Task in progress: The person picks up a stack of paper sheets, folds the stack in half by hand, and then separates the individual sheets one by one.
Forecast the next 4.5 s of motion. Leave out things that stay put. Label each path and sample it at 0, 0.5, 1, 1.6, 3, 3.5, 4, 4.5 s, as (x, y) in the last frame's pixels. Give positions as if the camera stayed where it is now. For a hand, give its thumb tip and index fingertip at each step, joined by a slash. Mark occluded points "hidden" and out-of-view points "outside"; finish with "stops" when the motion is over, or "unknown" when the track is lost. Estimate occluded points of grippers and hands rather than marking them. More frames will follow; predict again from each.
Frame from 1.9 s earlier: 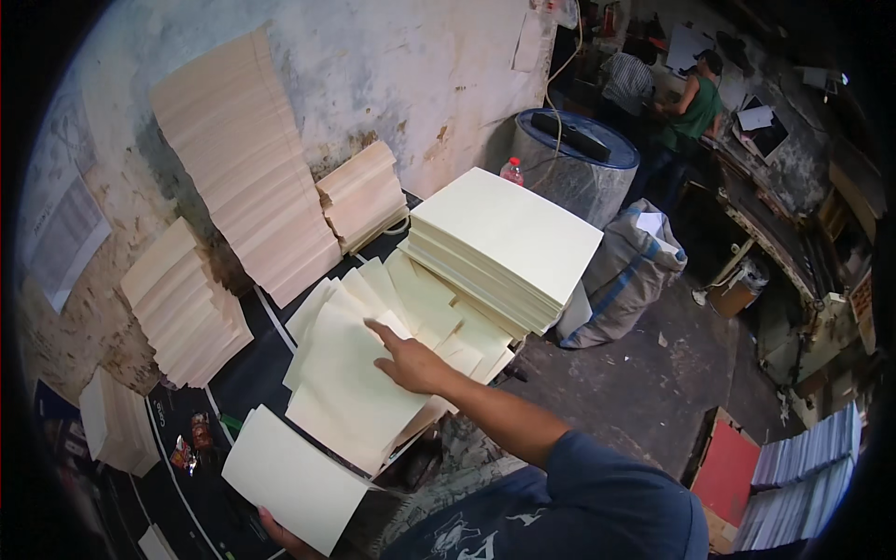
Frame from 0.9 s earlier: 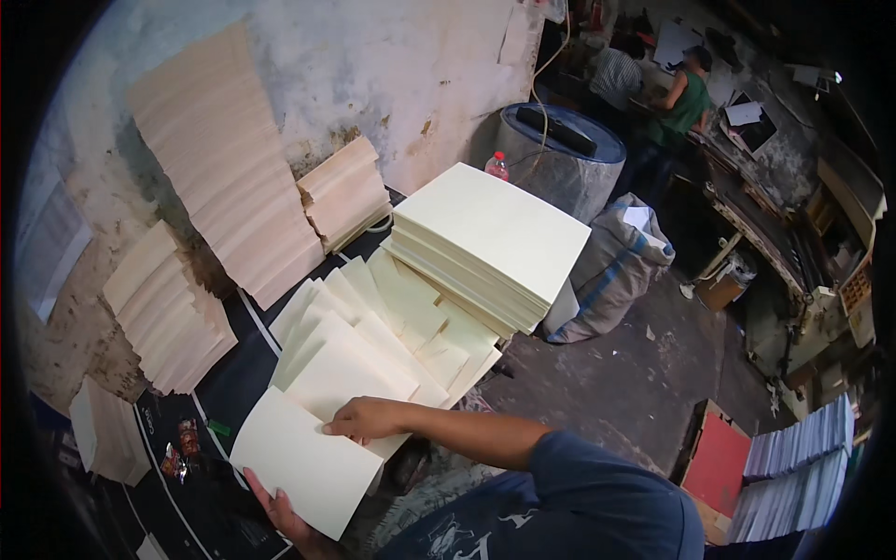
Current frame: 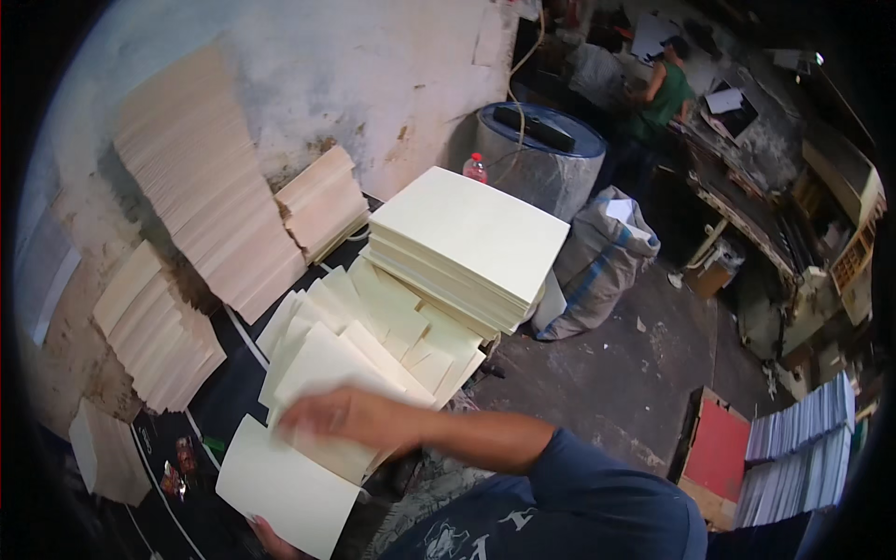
thin stack of cream paper sheets: (286, 489) (296, 483) (298, 478) (296, 488) (290, 508) (300, 477) (292, 482) (292, 474)
left hand: (257, 510)/(252, 486) (265, 512)/(260, 492) (275, 509)/(265, 491) (278, 521)/(266, 504) (271, 516)/(262, 503) (277, 511)/(267, 496) (266, 515)/(254, 490) (259, 510)/(250, 494)

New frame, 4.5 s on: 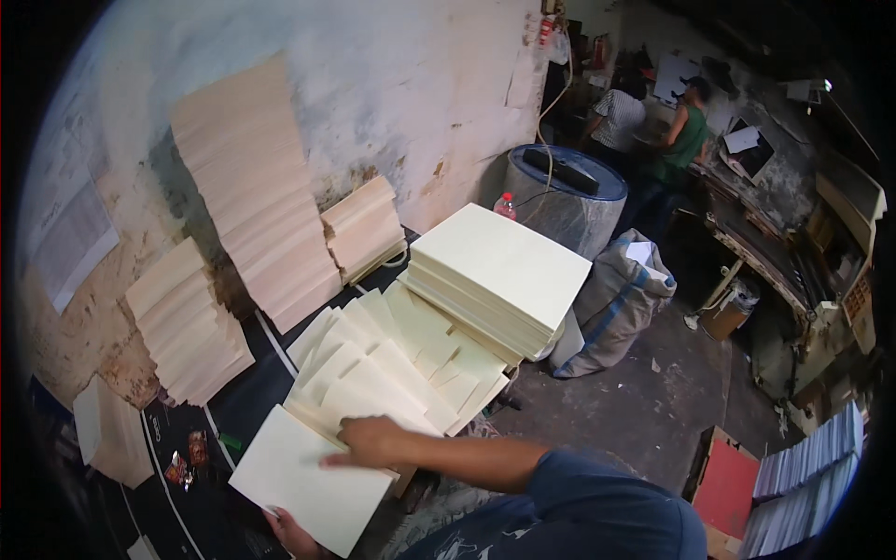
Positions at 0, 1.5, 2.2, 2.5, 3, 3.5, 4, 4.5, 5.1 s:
thin stack of cream paper sheets: (309, 479) (286, 491) (296, 493) (289, 498) (299, 490) (308, 484) (292, 502) (295, 493) (298, 480)
left hand: (270, 511)/(261, 495) (250, 518)/(248, 499) (267, 519)/(258, 500) (262, 526)/(254, 507) (274, 515)/(265, 498) (279, 511)/(272, 492) (267, 537)/(265, 512) unknown
right hand: (329, 454)/(352, 437) (361, 400)/(374, 403) (450, 284)/(451, 276) (381, 424)/(359, 408) (371, 419)/(362, 409) (342, 437)/(357, 431) (364, 396)/(357, 382) (330, 427)/(357, 426) (324, 450)/(340, 442)

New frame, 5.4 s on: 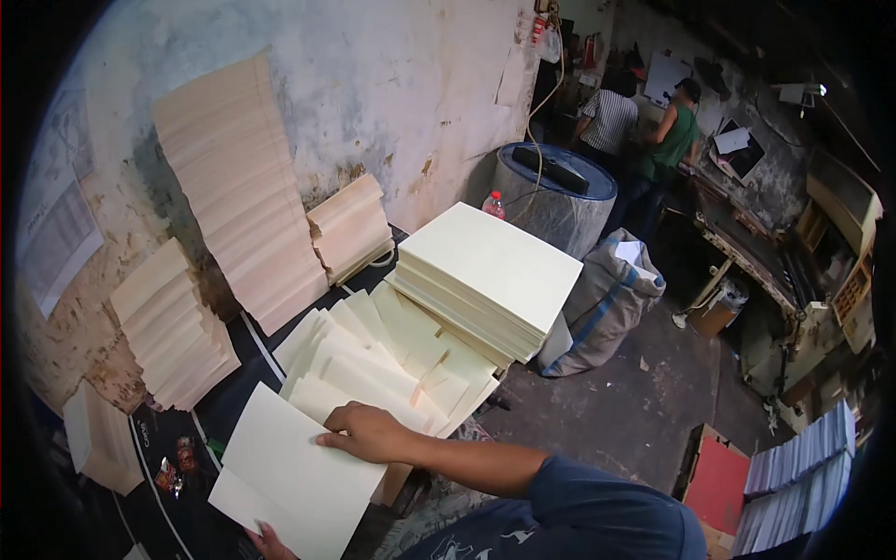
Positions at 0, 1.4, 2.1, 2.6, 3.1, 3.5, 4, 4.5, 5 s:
thin stack of cream paper sheets: (291, 483) (281, 512) (288, 505) (296, 494) (305, 484) (310, 473) (288, 499) (313, 481) (331, 460)
right hand: (321, 442)/(335, 437) (350, 408)/(365, 401) (350, 399)/(369, 393) (334, 426)/(348, 421) (320, 451)/(348, 447) (331, 437)/(363, 441) (349, 437)/(346, 432) (337, 449)/(349, 447) (352, 431)/(361, 435)

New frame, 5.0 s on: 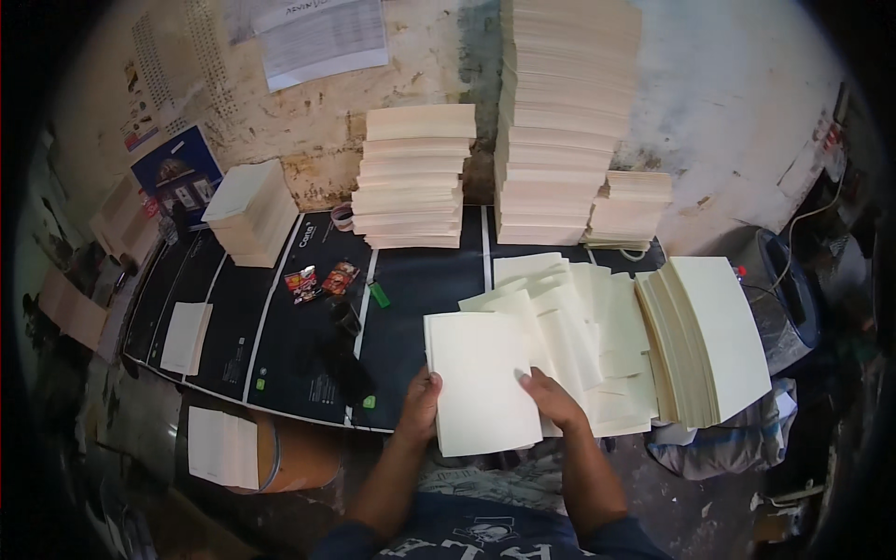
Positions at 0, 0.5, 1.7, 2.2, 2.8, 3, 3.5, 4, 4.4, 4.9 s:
thin stack of cream paper sheets: (483, 382) (488, 385) (454, 382) (410, 378) (452, 382) (478, 389) (483, 388) (495, 389) (499, 388) (490, 386)
left hand: (429, 376)/(447, 359) (445, 374)/(455, 366) (415, 375)/(423, 371) (369, 371)/(385, 370) (409, 371)/(421, 373) (430, 375)/(442, 376) (456, 382)/(442, 348) (449, 372)/(470, 374) (460, 378)/(481, 374) (428, 380)/(442, 379)
right hand: (520, 374)/(517, 381) (521, 374)/(519, 380) (527, 377)/(529, 361) (526, 380)/(530, 360) (526, 382)/(526, 365) (522, 383)/(519, 383) stops

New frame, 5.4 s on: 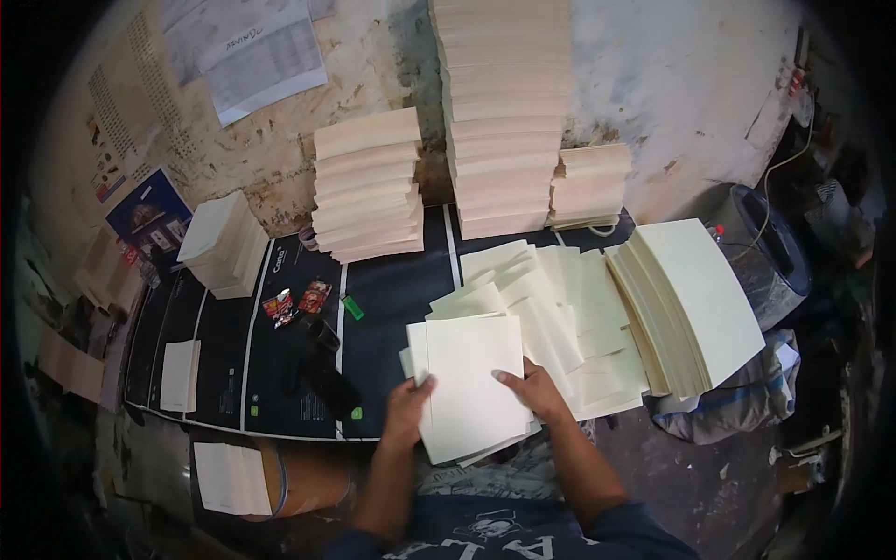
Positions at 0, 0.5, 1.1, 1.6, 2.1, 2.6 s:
thin stack of cream paper sheets: (470, 388) (472, 389) (462, 384) (466, 381) (471, 390) (489, 444)
fanned pile of cream paper sheets: (549, 328) (549, 328) (549, 328) (522, 345) (489, 345) (531, 388)
left hand: (423, 379)/(426, 381) (430, 382)/(432, 380) (430, 386)/(399, 360) (436, 386)/(421, 366) (448, 388)/(431, 370) (450, 447)/(447, 406)
right hand: (502, 372)/(504, 360) (499, 373)/(506, 362) (563, 332)/(583, 310) (577, 326)/(597, 319) (524, 328)/(532, 312) (596, 440)/(576, 394)

